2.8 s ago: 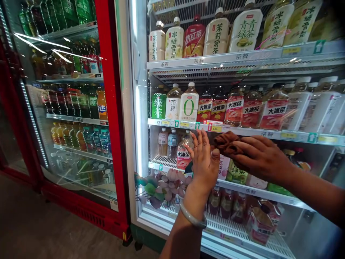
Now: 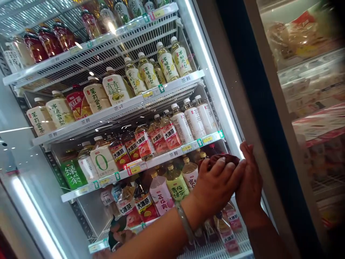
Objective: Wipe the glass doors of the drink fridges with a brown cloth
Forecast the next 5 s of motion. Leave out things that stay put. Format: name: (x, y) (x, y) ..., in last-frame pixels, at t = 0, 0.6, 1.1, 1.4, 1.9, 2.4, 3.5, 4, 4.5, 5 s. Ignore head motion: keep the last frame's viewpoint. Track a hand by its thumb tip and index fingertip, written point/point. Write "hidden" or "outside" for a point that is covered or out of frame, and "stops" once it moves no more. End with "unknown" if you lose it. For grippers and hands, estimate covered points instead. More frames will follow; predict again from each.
brown cloth: (222, 163) (226, 145) (243, 136) (241, 114) (246, 139) (240, 147) (247, 174) (236, 157) (228, 184) (217, 186)
left hand: (236, 174)/(242, 162) (245, 158)/(249, 153) (272, 147)/(270, 142) (272, 125)/(265, 121) (274, 156)/(272, 150) (265, 162)/(265, 156) (262, 190)/(268, 186) (252, 169)/(258, 162) (243, 196)/(253, 193) (228, 196)/(231, 191)

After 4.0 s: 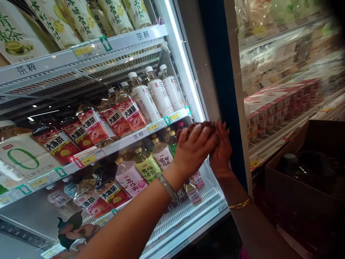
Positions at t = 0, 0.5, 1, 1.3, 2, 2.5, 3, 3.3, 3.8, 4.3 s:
brown cloth: (198, 131) (192, 156) (181, 160) (174, 147) (173, 180) (172, 184) (163, 178) (111, 186) (108, 197) (119, 195)
left hand: (210, 139)/(215, 132) (203, 164)/(210, 159) (190, 166)/(193, 162) (186, 153)/(188, 141) (177, 180)/(178, 173) (172, 186)/(176, 179) (162, 184)/(164, 180) (117, 191)/(109, 185) (116, 199)/(108, 195) (124, 201)/(119, 197)
right hand: (215, 141)/(213, 125) (212, 139)/(212, 124) (198, 145)/(196, 129) (189, 149)/(186, 132) (185, 151)/(177, 138) (185, 151)/(177, 139) (185, 152)/(176, 140) (185, 152)/(177, 141) (186, 152)/(178, 140) (165, 163)/(160, 149)

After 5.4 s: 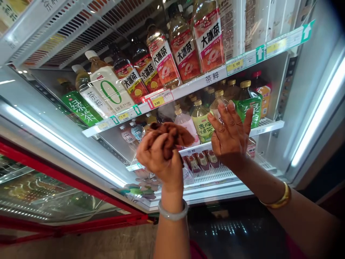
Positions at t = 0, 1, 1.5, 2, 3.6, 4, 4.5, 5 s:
brown cloth: (171, 138) (203, 143) (203, 143) (204, 144) (189, 142) (205, 139) (207, 133) (184, 132)
left hand: (172, 143)/(171, 136) (204, 149)/(207, 145) (205, 149)/(208, 144) (209, 150)/(212, 145) (193, 144)/(187, 131) (219, 153)/(189, 130) (206, 149)/(196, 136) (167, 150)/(156, 126)
right hand: (215, 132)/(209, 115) (215, 132)/(209, 118) (213, 133)/(209, 118) (212, 133)/(209, 120) (200, 155)/(193, 148) (208, 140)/(200, 134) (216, 155)/(206, 135) (186, 144)/(182, 142)

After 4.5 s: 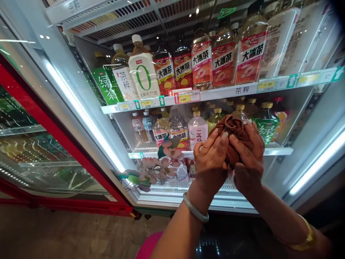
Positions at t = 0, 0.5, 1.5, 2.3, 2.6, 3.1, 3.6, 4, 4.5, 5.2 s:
brown cloth: (233, 137) (209, 131) (237, 127) (211, 123) (214, 133) (199, 130) (169, 133) (154, 115) (127, 113) (115, 98)
left hand: (224, 153)/(226, 136) (194, 142)/(190, 118) (215, 148)/(193, 117) (211, 146)/(189, 117) (212, 145)/(191, 116) (195, 146)/(177, 114) (152, 141)/(138, 113) (137, 144)/(124, 114) (117, 144)/(108, 119) (121, 147)/(112, 120)
right hand: (236, 160)/(233, 138) (207, 143)/(205, 139) (230, 136)/(235, 128) (205, 136)/(204, 135) (210, 141)/(213, 140) (197, 140)/(193, 136) (170, 142)/(165, 139) (156, 128)/(151, 121) (124, 123)/(119, 116) (114, 114)/(105, 109)

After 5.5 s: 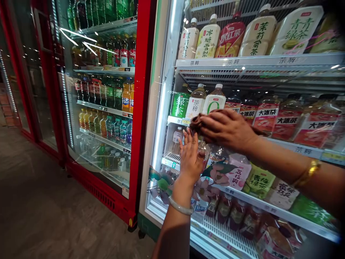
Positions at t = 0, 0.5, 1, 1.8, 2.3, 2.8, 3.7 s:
brown cloth: (208, 124) (241, 125) (285, 97) (333, 129) outside outside outside
left hand: (205, 153)/(195, 130) (233, 163)/(222, 135) (275, 124)/(255, 93) (336, 115)/(310, 87) outside/(343, 80) outside outside
right hand: (208, 136)/(200, 130) (241, 138)/(234, 132) (276, 111)/(277, 104) (297, 138)/(291, 135) (332, 127)/(324, 123) outside outside

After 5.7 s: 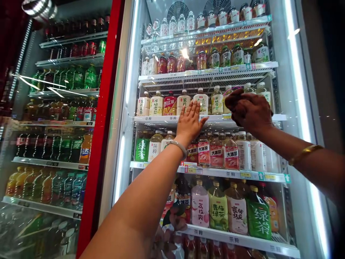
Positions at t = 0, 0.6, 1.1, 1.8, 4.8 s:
brown cloth: (237, 101) (226, 100) (218, 106) (222, 121) (161, 92)
left hand: (206, 117)/(199, 103) (191, 119)/(190, 105) (185, 122)/(187, 108) (177, 128)/(175, 115) (150, 109)/(153, 95)
right hand: (233, 110)/(233, 105) (219, 106)/(221, 100) (214, 111)/(215, 109) (218, 126)/(217, 124) (158, 97)/(154, 89)

